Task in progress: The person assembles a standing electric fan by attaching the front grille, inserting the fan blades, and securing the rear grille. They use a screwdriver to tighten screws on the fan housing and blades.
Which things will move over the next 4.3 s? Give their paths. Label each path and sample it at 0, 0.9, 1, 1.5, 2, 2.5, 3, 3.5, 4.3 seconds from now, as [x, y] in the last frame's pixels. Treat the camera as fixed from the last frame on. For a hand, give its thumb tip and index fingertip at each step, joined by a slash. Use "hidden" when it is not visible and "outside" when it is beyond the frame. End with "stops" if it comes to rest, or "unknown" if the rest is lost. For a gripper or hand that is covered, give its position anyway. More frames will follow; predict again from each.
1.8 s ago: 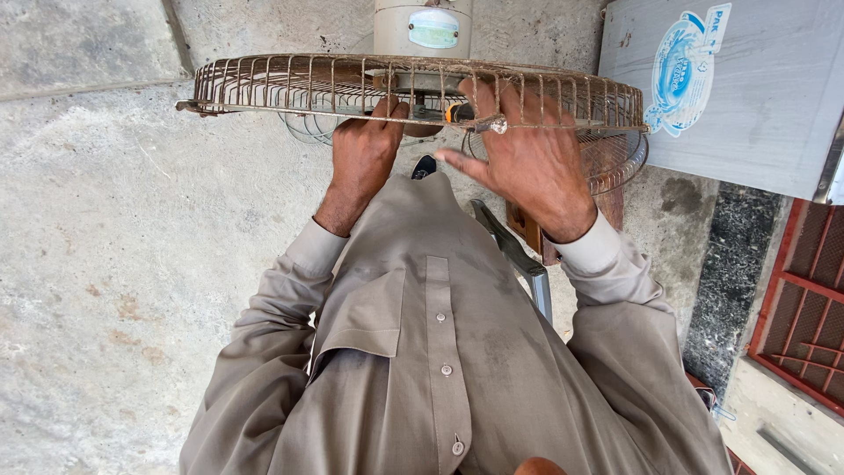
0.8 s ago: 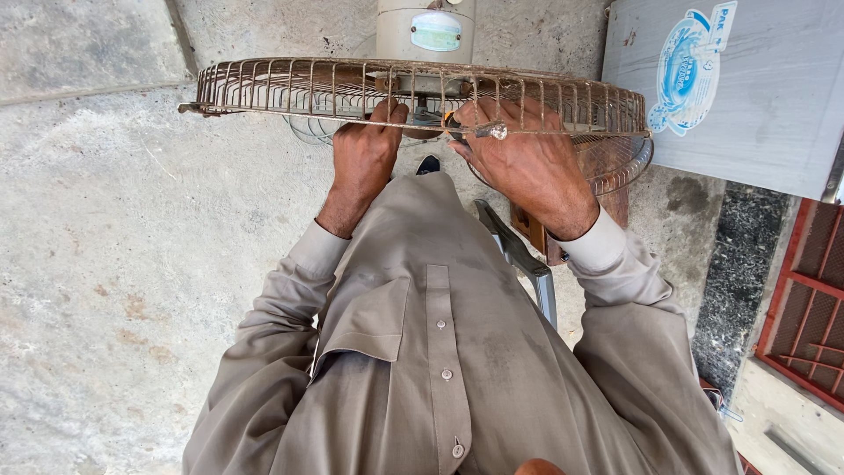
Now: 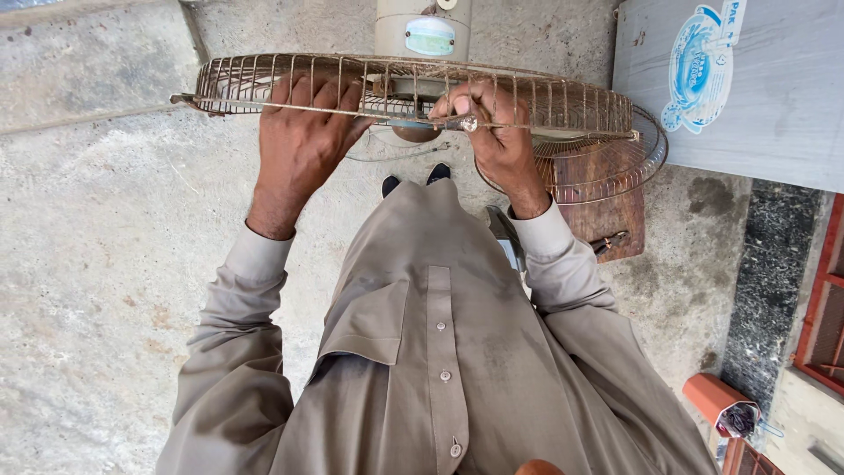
rusty rear wire fan grille: [414, 91] [444, 87] [445, 84] [446, 87] [444, 77] [438, 93] [445, 136] [440, 141] [433, 154]
orange and black screwdriver: [455, 108] [488, 97] [486, 102] [480, 112] [493, 93] [470, 185] [578, 217] [573, 163] [585, 143]
left hand: [369, 117]/[348, 94] [375, 116]/[350, 129] [375, 117]/[351, 128] [375, 119]/[349, 132] [374, 115]/[344, 124] [374, 127]/[345, 123] [419, 185]/[397, 181] [480, 122]/[461, 116] [430, 161]/[428, 155]
right hand: [456, 99]/[446, 103] [472, 92]/[471, 108] [467, 100]/[469, 113] [468, 107]/[464, 114] [481, 69]/[480, 83] [444, 173]/[453, 178] [540, 188]/[565, 175] [535, 127]/[558, 112] [538, 112]/[553, 96]

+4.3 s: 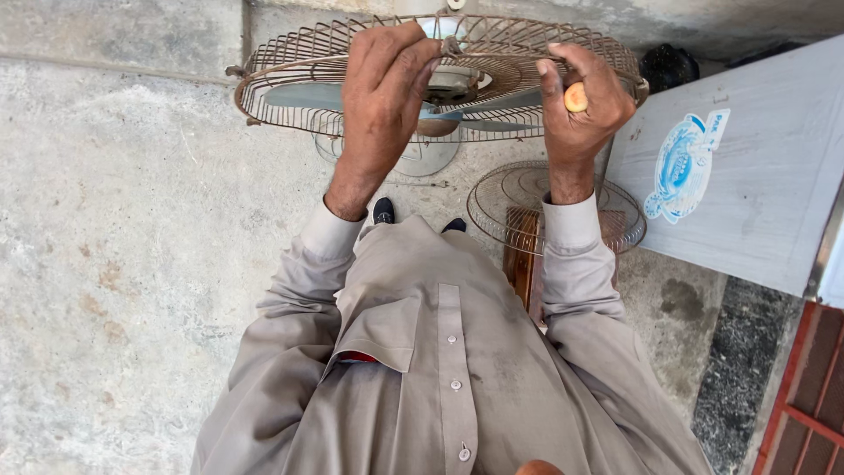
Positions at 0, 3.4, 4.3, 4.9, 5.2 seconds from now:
rusty rear wire fan grille: [442, 77] [468, 234] stops
orange and black screwdriver: [576, 98] [562, 259] [558, 406] [565, 370] [571, 376]
left hand: [439, 58]/[440, 41] [530, 227]/[540, 208] [530, 265]/[548, 251] [535, 265]/[558, 255] [537, 266]/[559, 253]
right hand: [542, 58]/[557, 46] [610, 247]/[598, 243] [576, 281]/[588, 281] [554, 292]/[562, 300] [571, 287]/[578, 291]

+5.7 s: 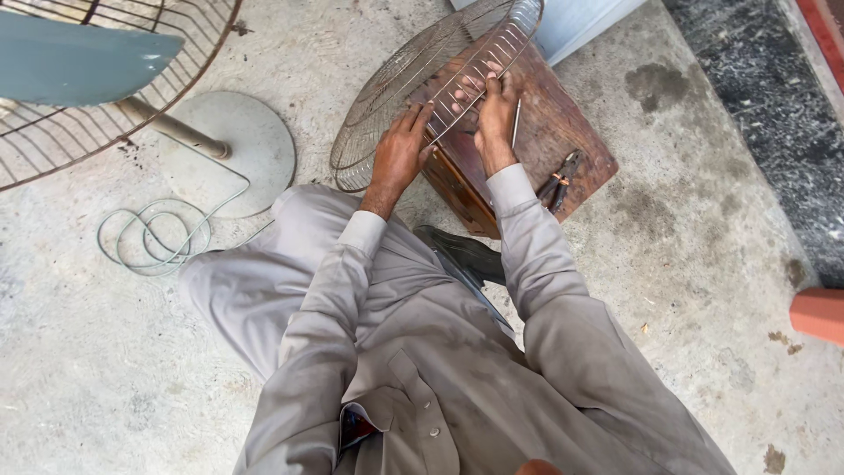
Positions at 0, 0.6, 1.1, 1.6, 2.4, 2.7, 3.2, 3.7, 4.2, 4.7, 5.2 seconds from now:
orange and black screwdriver: [516, 129] [516, 129] [535, 176] stops
domed front wire fan grille: [429, 82] [366, 68] [393, 82] [401, 82] [395, 84] [399, 79] [440, 50] outside [603, 40] [614, 23] [595, 33]
left hand: [434, 152]/[428, 104] [388, 146]/[363, 103] [400, 148]/[380, 102] [408, 153]/[388, 107] [392, 140]/[373, 110] [369, 124]/[350, 97] [380, 71]/[365, 39] [502, 47]/[488, 3] [646, 141]/[610, 65] [691, 121]/[656, 54] [663, 142]/[641, 76]
right hand: [493, 73]/[488, 64] [439, 97]/[442, 79] [535, 164]/[555, 156] [493, 89]/[484, 87] [434, 64]/[419, 81] [452, 87]/[433, 102] [581, 155]/[546, 163] [697, 236]/[660, 227] [800, 239]/[797, 220] outside/[816, 180] [803, 206]/[772, 200]

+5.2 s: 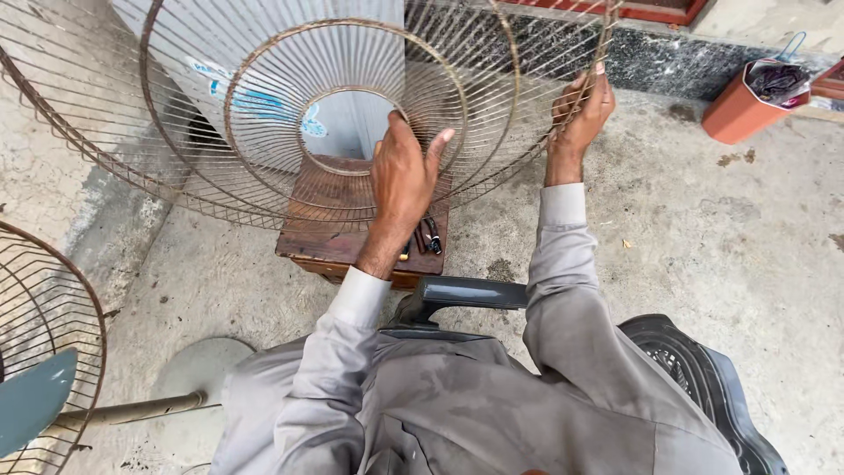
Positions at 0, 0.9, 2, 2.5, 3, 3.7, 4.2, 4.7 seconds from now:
domed front wire fan grille: [350, 112] [197, 255] outside outside outside outside outside outside
left hand: [449, 137]/[396, 113] [271, 252]/[253, 255] outside outside outside outside outside outside
right hand: [605, 75]/[584, 88] [399, 39]/[386, 51] outside outside outside outside unknown

